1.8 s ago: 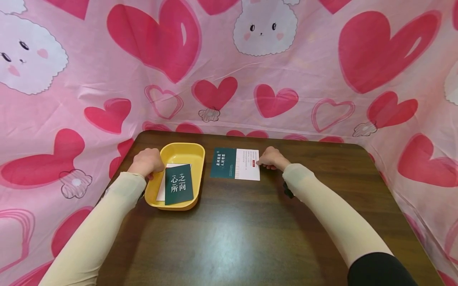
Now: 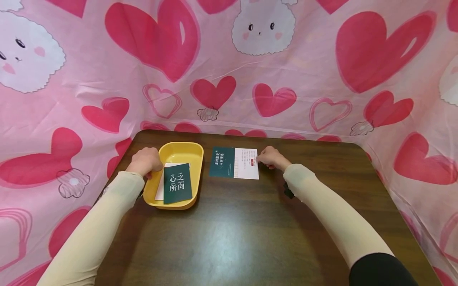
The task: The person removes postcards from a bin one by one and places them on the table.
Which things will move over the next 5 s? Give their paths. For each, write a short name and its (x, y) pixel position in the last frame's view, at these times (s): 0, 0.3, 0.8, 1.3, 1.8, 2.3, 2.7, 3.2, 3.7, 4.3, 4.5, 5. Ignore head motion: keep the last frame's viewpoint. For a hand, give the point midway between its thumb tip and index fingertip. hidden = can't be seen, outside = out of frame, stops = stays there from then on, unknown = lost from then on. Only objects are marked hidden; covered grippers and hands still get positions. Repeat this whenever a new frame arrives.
right hand: (259, 162) (259, 160) (259, 158) (254, 152) (240, 141) (223, 135) (210, 131) (198, 135) (186, 136) (178, 145) (177, 150) (178, 157)

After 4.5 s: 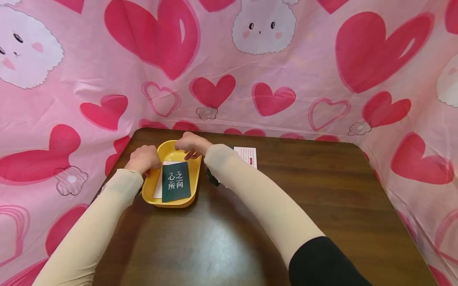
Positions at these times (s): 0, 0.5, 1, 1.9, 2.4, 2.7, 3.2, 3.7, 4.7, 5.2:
dark green postcard with four large white characters: (176, 182) (176, 182) (176, 182) (173, 183) (171, 183) (170, 183) (168, 183) (167, 181) (170, 172) (180, 162)
right hand: (177, 148) (177, 155) (176, 163) (171, 163) (170, 168) (174, 171) (176, 170) (171, 173) (176, 166) (189, 156)

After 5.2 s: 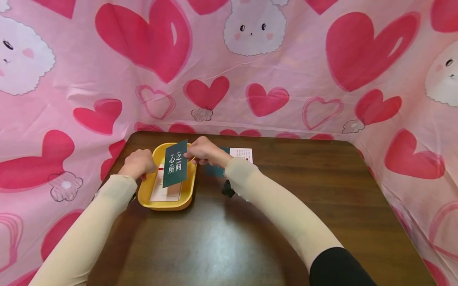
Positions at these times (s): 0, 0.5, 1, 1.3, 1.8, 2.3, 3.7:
dark green postcard with four large white characters: (175, 164) (192, 157) (207, 159) (214, 166) (215, 186) (215, 195) (214, 198)
right hand: (184, 158) (201, 152) (218, 155) (225, 163) (226, 183) (226, 191) (230, 200)

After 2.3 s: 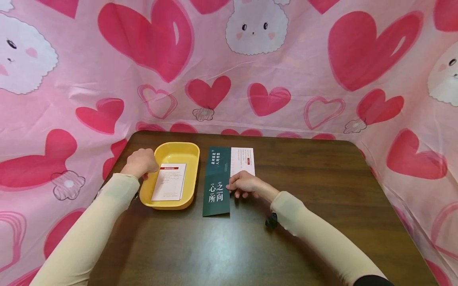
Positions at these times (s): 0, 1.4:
right hand: (227, 191) (232, 199)

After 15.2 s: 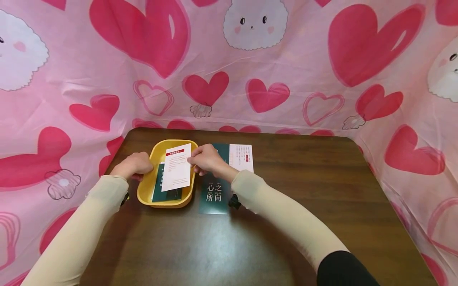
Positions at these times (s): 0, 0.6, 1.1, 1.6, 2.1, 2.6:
white postcard with red header stripe: (177, 167) (187, 172) (196, 174) (206, 174) (220, 180) (232, 185)
right hand: (187, 161) (198, 166) (207, 167) (218, 170) (232, 176) (244, 182)

